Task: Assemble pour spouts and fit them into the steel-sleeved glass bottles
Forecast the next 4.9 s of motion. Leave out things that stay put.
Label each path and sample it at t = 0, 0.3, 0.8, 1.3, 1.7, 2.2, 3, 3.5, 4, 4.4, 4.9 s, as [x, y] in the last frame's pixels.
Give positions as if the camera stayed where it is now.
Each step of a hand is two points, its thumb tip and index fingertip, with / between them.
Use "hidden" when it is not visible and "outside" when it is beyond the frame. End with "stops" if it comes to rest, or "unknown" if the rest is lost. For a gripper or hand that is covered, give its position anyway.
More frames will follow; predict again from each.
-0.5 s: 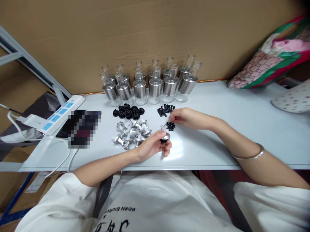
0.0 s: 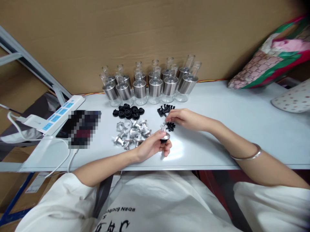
silver metal pour spout: [165, 134] [165, 134] [165, 134] [165, 134] [165, 134] [165, 134] [165, 134] [165, 132] [167, 127] stops
black ribbed stopper: [164, 140] [164, 141] [164, 140] [164, 140] [164, 141] [164, 141] [164, 141] [160, 134] [161, 127] stops
left hand: [167, 131]/[166, 139] [168, 131]/[165, 139] [168, 131]/[166, 138] [168, 131]/[166, 139] [167, 131]/[165, 139] [167, 132]/[165, 139] [168, 131]/[166, 140] [167, 134]/[168, 138] [166, 136]/[160, 128] [162, 139]/[157, 128] [153, 129]/[153, 128]
right hand: [170, 119]/[166, 124] [170, 133]/[162, 126] [171, 132]/[166, 129] [168, 131]/[167, 131] [169, 130]/[168, 131] [177, 130]/[166, 126] [171, 122]/[164, 118] [170, 131]/[170, 133] [171, 129]/[171, 126] [169, 132]/[170, 130] [171, 130]/[170, 128]

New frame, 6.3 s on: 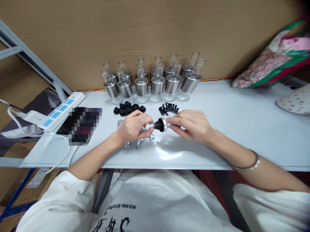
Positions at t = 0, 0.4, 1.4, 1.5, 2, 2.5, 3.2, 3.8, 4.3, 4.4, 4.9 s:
silver metal pour spout: [164, 124] [163, 126] [161, 128] [161, 128] [165, 127] [165, 131] [162, 126] [162, 129] [165, 134] stops
black ribbed stopper: [158, 125] [157, 126] [155, 127] [155, 127] [159, 126] [160, 130] [158, 126] [158, 128] [159, 134] [159, 135] [161, 136]
left hand: [154, 128]/[154, 125] [159, 134]/[157, 125] [155, 129]/[155, 126] [154, 128]/[154, 126] [162, 131]/[157, 123] [162, 134]/[157, 127] [158, 129]/[152, 124] [157, 129]/[151, 125] [163, 140]/[157, 129] [162, 142]/[157, 130] [163, 145]/[159, 133]
right hand: [168, 126]/[167, 123] [168, 128]/[167, 126] [163, 132]/[168, 133] [163, 132]/[168, 133] [167, 127]/[176, 139] [165, 129]/[176, 140] [163, 130]/[166, 135] [165, 133]/[166, 135] [162, 131]/[176, 141] [162, 132]/[177, 141] [162, 131]/[179, 141]

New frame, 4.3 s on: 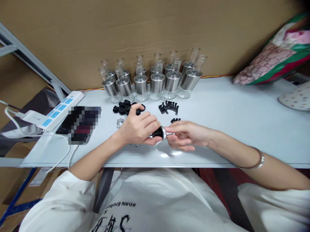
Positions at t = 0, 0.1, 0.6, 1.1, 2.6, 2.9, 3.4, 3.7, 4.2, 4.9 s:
silver metal pour spout: [165, 133] [165, 134] [166, 134] [165, 133] [162, 124] [164, 123] [164, 124] [165, 125] [162, 126] [162, 129]
black ribbed stopper: [158, 133] [159, 134] [161, 134] [160, 133] [157, 123] [158, 122] [157, 123] [159, 124] [156, 126] [156, 128]
left hand: [162, 139]/[156, 128] [162, 141]/[157, 129] [163, 144]/[158, 131] [163, 144]/[157, 132] [157, 129]/[153, 124] [157, 129]/[153, 122] [153, 127]/[155, 123] [155, 128]/[156, 121] [161, 135]/[156, 123] [160, 133]/[153, 131]
right hand: [162, 130]/[176, 140] [162, 131]/[177, 140] [162, 130]/[179, 140] [164, 130]/[171, 141] [164, 128]/[163, 126] [167, 127]/[164, 125] [167, 127]/[162, 123] [167, 129]/[162, 125] stops

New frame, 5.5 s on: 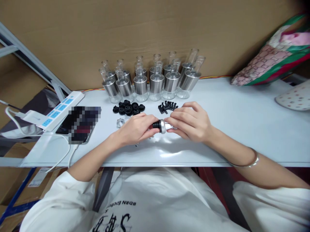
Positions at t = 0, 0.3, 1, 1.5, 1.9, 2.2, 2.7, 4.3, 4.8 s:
black ribbed stopper: [157, 125] [159, 126] [159, 125] [154, 123] [155, 123] [154, 124] [117, 106] hidden hidden
left hand: [161, 131]/[156, 126] [162, 131]/[157, 128] [162, 132]/[157, 127] [155, 126]/[150, 123] [155, 121]/[147, 128] [152, 123]/[144, 127] [121, 105]/[114, 109] [118, 103]/[119, 106] [120, 101]/[122, 104]
right hand: [166, 130]/[165, 124] [170, 131]/[171, 125] [170, 117]/[183, 132] [166, 124]/[172, 138] [164, 132]/[163, 128] [164, 130]/[161, 126] [170, 125]/[169, 128] [140, 149]/[136, 144] unknown

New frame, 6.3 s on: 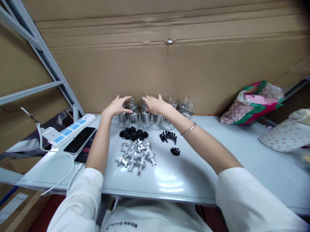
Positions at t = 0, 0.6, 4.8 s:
left hand: [132, 112]/[132, 98] [134, 107]/[131, 98] [146, 145]/[147, 146]
right hand: [147, 110]/[142, 98] [152, 110]/[156, 96] unknown

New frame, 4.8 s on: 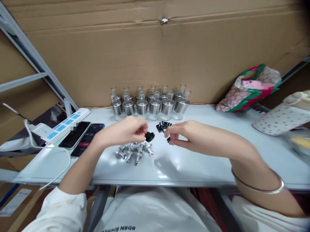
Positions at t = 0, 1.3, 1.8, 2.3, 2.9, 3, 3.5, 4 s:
black ribbed stopper: [149, 137] [119, 124] [119, 125] hidden hidden hidden hidden hidden
silver metal pour spout: [149, 149] [149, 149] [149, 149] [152, 143] [154, 142] [155, 143] [159, 161] [159, 152]
left hand: [141, 136]/[142, 137] [120, 122]/[121, 122] [119, 126]/[120, 124] [124, 122]/[124, 121] [150, 142]/[153, 138] [151, 144]/[155, 138] [150, 139]/[150, 140] [152, 144]/[156, 140]

